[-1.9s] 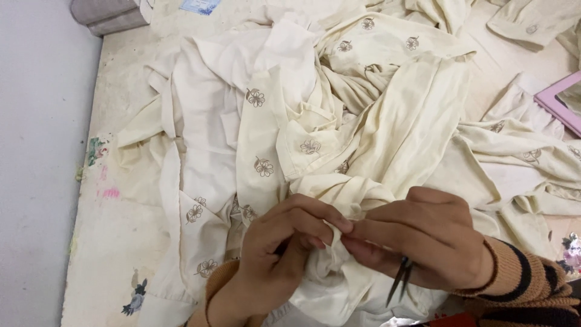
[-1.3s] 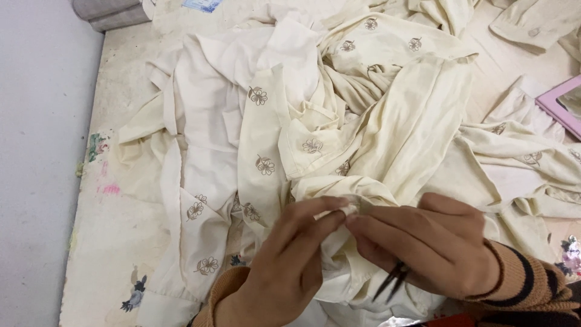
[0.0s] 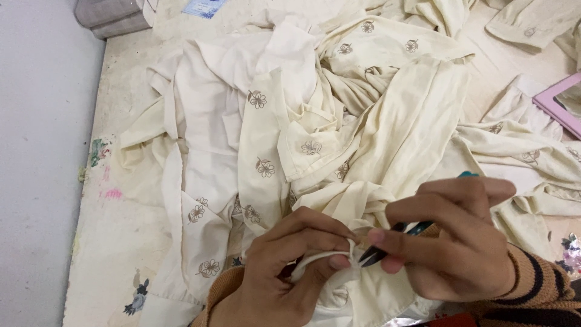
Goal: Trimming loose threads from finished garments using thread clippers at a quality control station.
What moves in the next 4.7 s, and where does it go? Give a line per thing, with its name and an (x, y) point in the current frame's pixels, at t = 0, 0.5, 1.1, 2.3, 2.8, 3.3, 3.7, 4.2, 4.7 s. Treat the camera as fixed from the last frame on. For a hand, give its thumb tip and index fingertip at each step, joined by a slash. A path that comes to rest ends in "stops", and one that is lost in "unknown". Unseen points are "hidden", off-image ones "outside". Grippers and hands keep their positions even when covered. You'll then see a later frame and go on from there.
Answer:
black and teal thread clippers: (413, 230) (429, 258) (405, 260) (423, 255) (471, 212) (428, 192) (538, 222) (421, 265) (440, 302)
cream shirt with embroidered flowers: (359, 250) (362, 250) (363, 251) (357, 245) (356, 251) (346, 232) (351, 242) (347, 238) (349, 244)
left hand: (345, 250)/(351, 254) (346, 250)/(354, 249) (344, 245)/(356, 242) (311, 232)/(329, 230) (288, 222)/(317, 229) (390, 275)/(348, 269) (308, 248)/(327, 269) (326, 253)/(330, 264) (325, 260)/(320, 274)
right hand: (395, 247)/(377, 233) (398, 280)/(386, 227) (426, 289)/(385, 231) (366, 244)/(373, 233) (413, 243)/(412, 213) (381, 186)/(388, 194) (508, 183)/(468, 212) (381, 263)/(364, 265) (386, 267)/(364, 244)

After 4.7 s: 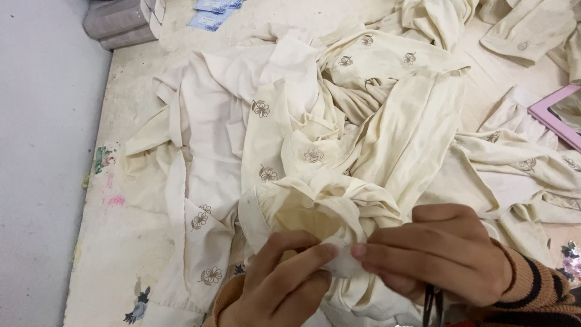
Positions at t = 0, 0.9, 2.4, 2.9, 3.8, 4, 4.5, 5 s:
black and teal thread clippers: (433, 298) (425, 264) (402, 234) (414, 238) (498, 249) (456, 266) (422, 302) (416, 231)
cream shirt with embroidered flowers: (347, 245) (346, 244) (346, 241) (349, 239) (359, 244) (365, 243) (362, 235) (363, 246)
left hand: (324, 261)/(319, 274) (340, 272)/(329, 289) (319, 256)/(312, 286) (319, 256)/(312, 288) (330, 255)/(339, 251) (340, 240)/(348, 234) (361, 250)/(366, 249) (338, 246)/(346, 242)
right hand: (382, 266)/(361, 244) (384, 281)/(372, 277) (371, 251)/(367, 233) (396, 238)/(388, 229) (432, 248)/(417, 231) (396, 250)/(398, 242) (373, 273)/(378, 253) (425, 266)/(397, 219)

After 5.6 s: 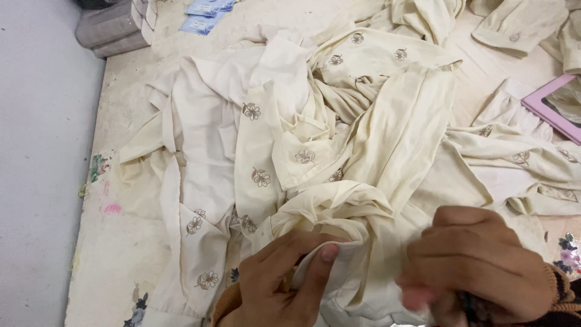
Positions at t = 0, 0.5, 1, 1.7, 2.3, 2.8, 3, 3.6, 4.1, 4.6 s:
black and teal thread clippers: (472, 306) (387, 290) (393, 274) (387, 245) (425, 253) (435, 285) (403, 316) (434, 184) (481, 173) (382, 220)
cream shirt with embroidered flowers: (354, 250) (339, 248) (340, 246) (336, 251) (344, 241) (336, 241) (336, 240) (352, 237) (347, 238) (341, 260)
left hand: (332, 247)/(341, 245) (308, 240)/(318, 229) (315, 234)/(322, 222) (308, 227)/(321, 224) (306, 236)/(313, 249) (293, 244)/(302, 248) (292, 247)/(311, 247) (310, 243)/(305, 245) (296, 237)/(295, 257) (295, 246)/(284, 239)
right hand: (396, 285)/(399, 273) (357, 268)/(335, 261) (342, 254)/(335, 249) (345, 250)/(360, 202) (360, 254)/(368, 234) (388, 295)/(367, 292) (368, 276)/(355, 271) (379, 190)/(377, 179) (410, 130)/(404, 127) (346, 251)/(321, 206)

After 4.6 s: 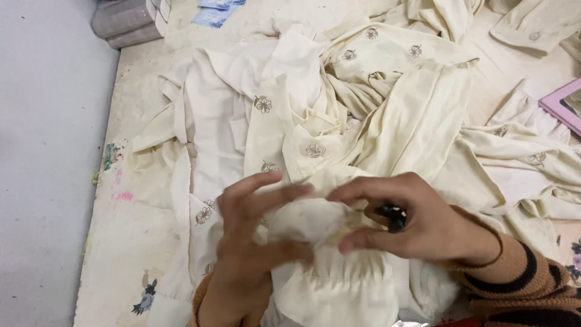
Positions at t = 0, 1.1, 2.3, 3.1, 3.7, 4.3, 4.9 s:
black and teal thread clippers: (392, 216) (385, 261) (402, 251) (403, 241) (389, 224) (431, 283) (430, 210)
cream shirt with embroidered flowers: (350, 254) (312, 240) (353, 238) (356, 244) (356, 246) (363, 246) (363, 246)
left hand: (304, 238)/(293, 230) (252, 194)/(263, 183) (341, 247)/(339, 219) (332, 224)/(325, 213) (323, 211)/(328, 208) (337, 281)/(345, 271) (325, 268)/(334, 257)
right hand: (354, 246)/(330, 200) (367, 267)/(328, 248) (359, 224)/(358, 213) (345, 228)/(342, 212) (363, 209)/(342, 211) (370, 260)/(361, 240) (406, 253)/(409, 189)

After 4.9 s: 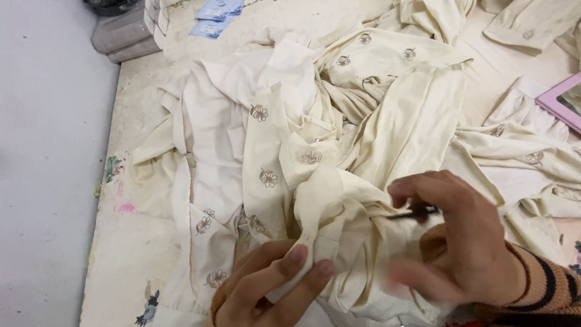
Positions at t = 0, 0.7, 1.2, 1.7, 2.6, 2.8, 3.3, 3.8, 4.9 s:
black and teal thread clippers: (419, 213) (385, 236) (421, 243) (390, 265) (452, 177) (388, 142) (405, 175) hidden (353, 164)
cream shirt with embroidered flowers: (354, 250) (351, 250) (355, 254) (354, 254) (318, 235) (322, 261) (294, 232) (310, 190) (289, 187)
left hand: (318, 273)/(326, 262) (306, 247)/(336, 236) (344, 252)/(337, 243) (350, 248)/(345, 238) (307, 233)/(295, 229) (338, 287)/(336, 227) (136, 219)/(96, 248) (78, 179)/(90, 164) (189, 163)/(233, 196)
right hand: (397, 256)/(399, 193) (392, 232)/(379, 224) (365, 242)/(362, 238) (358, 235)/(364, 230) (403, 201)/(429, 159) (350, 167)/(352, 122) (391, 163)/(377, 167) (493, 80)/(489, 63) (315, 206)/(325, 143)

